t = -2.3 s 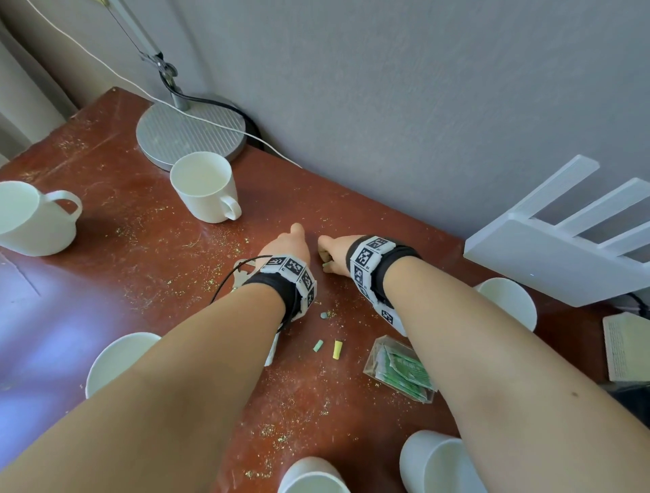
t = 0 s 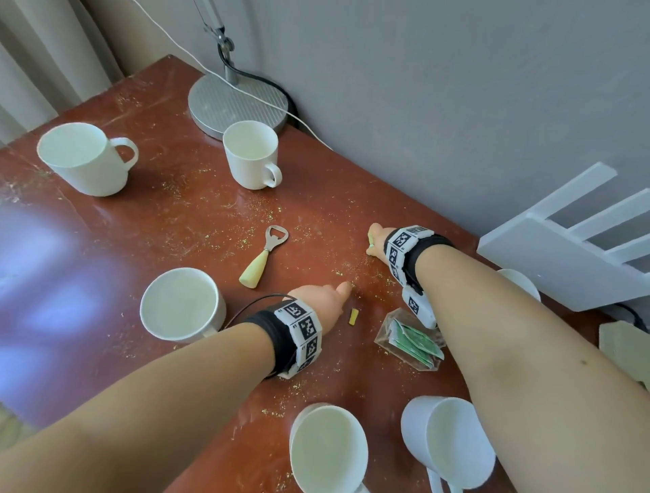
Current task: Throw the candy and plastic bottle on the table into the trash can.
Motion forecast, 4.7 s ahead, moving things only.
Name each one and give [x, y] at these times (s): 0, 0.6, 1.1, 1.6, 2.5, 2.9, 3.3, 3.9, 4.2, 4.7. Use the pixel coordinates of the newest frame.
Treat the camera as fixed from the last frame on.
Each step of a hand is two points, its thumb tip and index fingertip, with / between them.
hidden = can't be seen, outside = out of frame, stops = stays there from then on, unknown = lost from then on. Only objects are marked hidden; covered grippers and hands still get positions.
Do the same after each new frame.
handful of green and yellow candies: [371, 244] [384, 244] [374, 279] [363, 312] [292, 316] outside outside outside outside outside
left hand: [325, 312]/[341, 284] [328, 304]/[329, 295] [311, 305]/[312, 299] [288, 321]/[290, 317] [203, 350]/[209, 383] outside outside outside outside outside

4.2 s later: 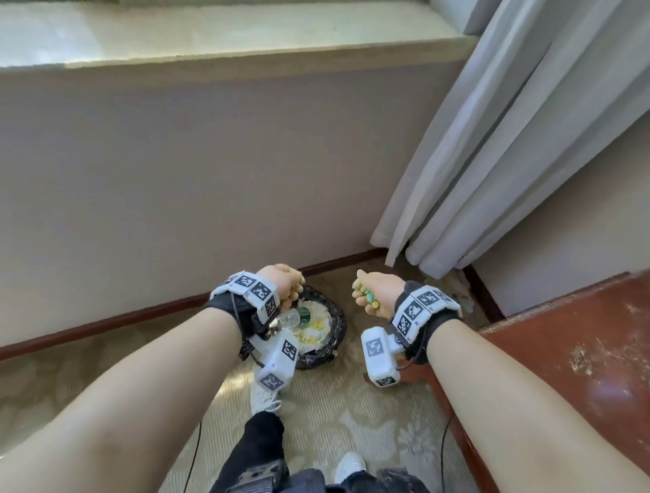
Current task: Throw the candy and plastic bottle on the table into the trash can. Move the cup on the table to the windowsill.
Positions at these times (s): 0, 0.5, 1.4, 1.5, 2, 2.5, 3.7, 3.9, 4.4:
handful of green and yellow candies: [369, 297] [339, 324] [318, 329] stops
few small yellow and green candies: hidden [292, 305] [307, 339] stops
left hand: [295, 280]/[302, 283] [291, 278]/[294, 283] [315, 288]/[309, 294] [317, 286]/[310, 289] [337, 227]/[331, 219] [440, 204]/[444, 186] outside outside outside
right hand: [359, 273]/[355, 289] [330, 294]/[325, 298] [344, 297]/[341, 307] [344, 294]/[342, 303] [363, 236]/[364, 239] [464, 224]/[459, 232] outside outside outside

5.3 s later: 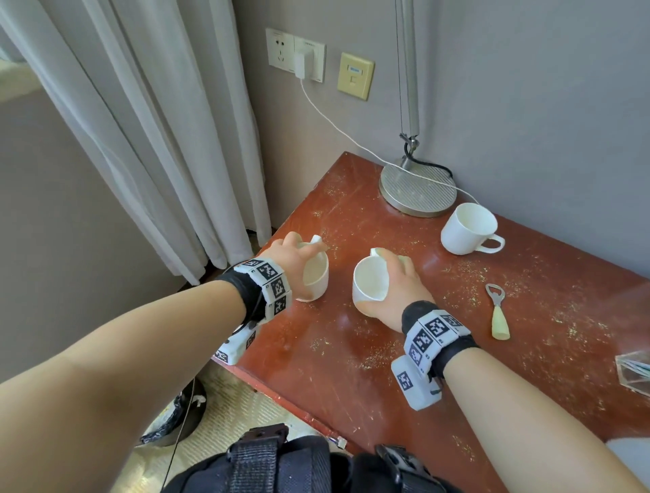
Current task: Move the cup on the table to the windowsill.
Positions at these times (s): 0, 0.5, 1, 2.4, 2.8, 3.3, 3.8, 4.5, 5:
white mug: [315, 274] [84, 232] outside outside outside outside stops
white mug: [371, 283] [137, 228] outside outside outside outside stops
left hand: [313, 294]/[325, 244] [112, 250]/[95, 176] outside outside outside outside outside outside [417, 349]/[417, 277]
right hand: [355, 296]/[375, 248] [161, 247]/[183, 162] outside outside outside outside outside [54, 272]/[90, 218] [487, 383]/[485, 342]

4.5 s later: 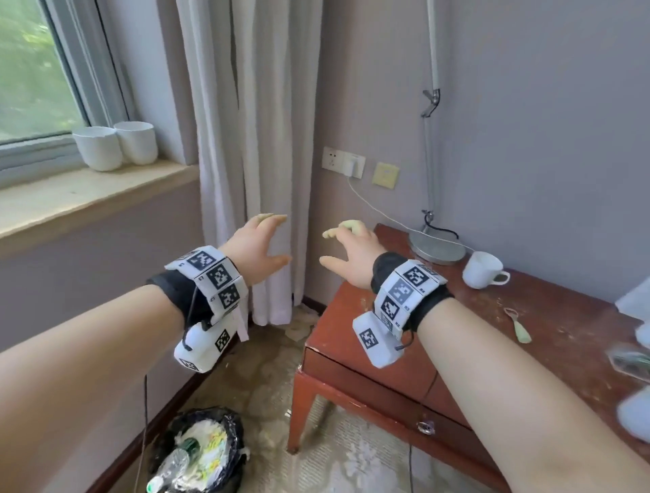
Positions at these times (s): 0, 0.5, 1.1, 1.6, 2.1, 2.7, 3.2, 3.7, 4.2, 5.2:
white mug: [482, 270] [482, 270] [482, 270] [484, 272] [542, 319] [568, 397] [569, 406] [544, 402] [414, 392] [89, 202]
white mug: hidden hidden [643, 417] [643, 417] [643, 417] [636, 422] [636, 418] [609, 410] [477, 371] [164, 196]
left hand: [287, 254]/[282, 212] [492, 307]/[480, 270] [485, 270]/[482, 244] [487, 279]/[494, 258] [559, 332]/[544, 292] [598, 415]/[558, 366] [578, 429]/[566, 370] [573, 424]/[525, 367] [439, 407]/[391, 354] [106, 212]/[73, 169]
right hand: [321, 258]/[323, 236] [534, 321]/[525, 305] [525, 278]/[519, 275] [545, 281]/[538, 277] [645, 338]/[634, 329] outside/[626, 401] [648, 439]/[641, 388] [623, 434]/[604, 377] [495, 407]/[470, 324] [156, 205]/[162, 168]

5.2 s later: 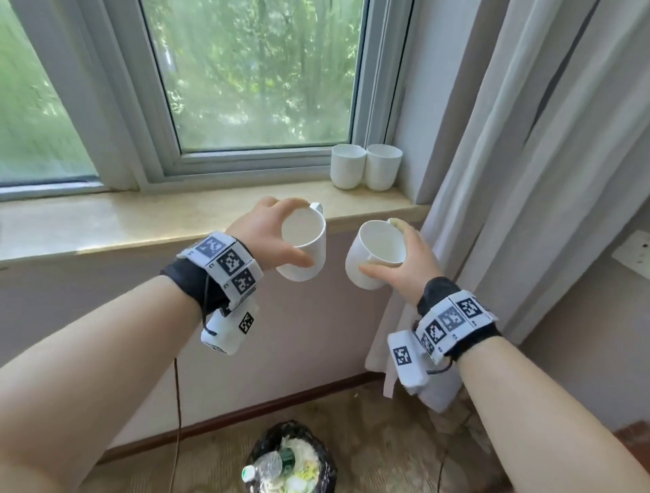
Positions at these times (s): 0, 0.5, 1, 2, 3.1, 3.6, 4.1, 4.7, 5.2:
white mug: [303, 243] [311, 170] stops
white mug: [375, 254] [363, 184] [355, 178] [358, 186] stops
left hand: [310, 260]/[308, 202] [316, 174]/[308, 140] [319, 174]/[311, 148] [334, 242]/[329, 199] outside unknown
right hand: [361, 266]/[389, 220] [350, 190]/[378, 158] [341, 184]/[372, 154] [368, 243]/[384, 203] outside unknown

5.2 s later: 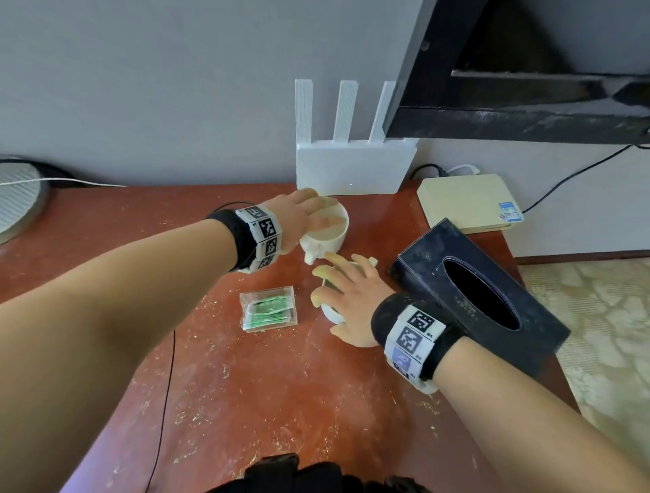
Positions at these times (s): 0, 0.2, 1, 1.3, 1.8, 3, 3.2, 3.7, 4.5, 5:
white mug: [334, 307] [334, 306] [333, 304] [338, 291] [343, 286] hidden hidden hidden hidden hidden
white mug: [325, 230] [322, 233] [296, 248] [279, 245] [257, 253] hidden hidden hidden hidden hidden
left hand: [290, 235]/[337, 215] [289, 237]/[335, 204] [297, 269]/[313, 220] [286, 256]/[287, 210] [257, 278]/[270, 216] unknown
right hand: [332, 320]/[312, 295] [321, 322]/[309, 294] [322, 322]/[306, 291] [318, 312]/[319, 263] [322, 318]/[343, 256] unknown

